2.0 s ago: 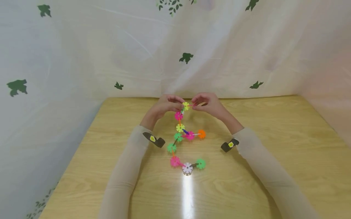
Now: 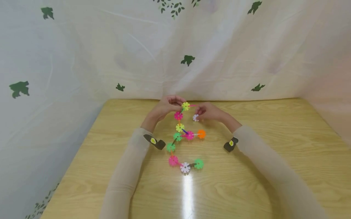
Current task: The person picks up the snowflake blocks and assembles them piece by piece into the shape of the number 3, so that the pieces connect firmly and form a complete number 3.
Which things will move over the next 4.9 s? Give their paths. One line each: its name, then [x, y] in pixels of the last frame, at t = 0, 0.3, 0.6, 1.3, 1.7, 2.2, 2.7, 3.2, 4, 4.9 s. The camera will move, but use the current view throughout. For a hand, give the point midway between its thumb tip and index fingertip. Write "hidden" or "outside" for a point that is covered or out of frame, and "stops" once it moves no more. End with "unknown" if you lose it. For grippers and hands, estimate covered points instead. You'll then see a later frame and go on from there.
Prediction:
multicolored snowflake block assembly: [180, 129] [180, 129] [181, 129] [182, 129] [182, 129] [181, 129] [181, 129] [181, 130] [183, 127] [184, 123]
white snowflake block: [196, 118] [201, 110] [203, 106] [200, 106] [200, 106] [200, 106] [199, 106] [199, 108] [202, 108] [205, 106]
left hand: [185, 106] [185, 106] [186, 106] [186, 107] [186, 106] [186, 106] [187, 106] [187, 107] [184, 105] [176, 126]
right hand: [196, 117] [201, 109] [204, 105] [202, 105] [202, 104] [202, 105] [202, 105] [201, 107] [203, 107] [206, 105]

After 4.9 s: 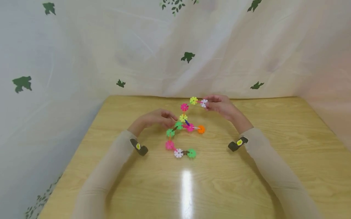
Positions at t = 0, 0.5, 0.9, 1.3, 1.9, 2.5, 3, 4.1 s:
multicolored snowflake block assembly: [184, 120] [186, 117] [188, 114] [192, 115] [195, 120] [196, 122] [196, 121] [199, 123]
white snowflake block: [205, 103] [208, 102] [212, 103] [218, 108] [223, 122] [223, 129] [223, 130] [224, 136]
right hand: [205, 102] [209, 100] [213, 102] [220, 108] [225, 122] [225, 130] [226, 126] [223, 125]

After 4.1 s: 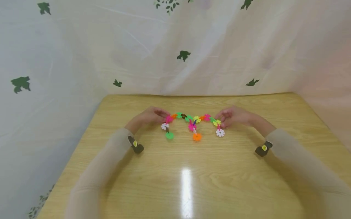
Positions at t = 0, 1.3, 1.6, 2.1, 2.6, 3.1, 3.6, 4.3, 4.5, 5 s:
multicolored snowflake block assembly: [196, 120] [199, 122] [200, 122] [199, 122] [201, 122] [202, 122] [203, 123] stops
white snowflake block: [220, 133] [220, 141] [219, 141] [219, 142] [217, 144] [212, 146] [206, 149] [196, 148] [193, 148] [190, 148]
left hand: [168, 118] [168, 113] [164, 122] [168, 126] [170, 120] [172, 115] [174, 114] [177, 111] stops
right hand: [219, 123] [221, 126] [216, 122] [214, 123] [215, 124] [216, 128] [216, 131] [212, 135] [210, 136] [209, 137]

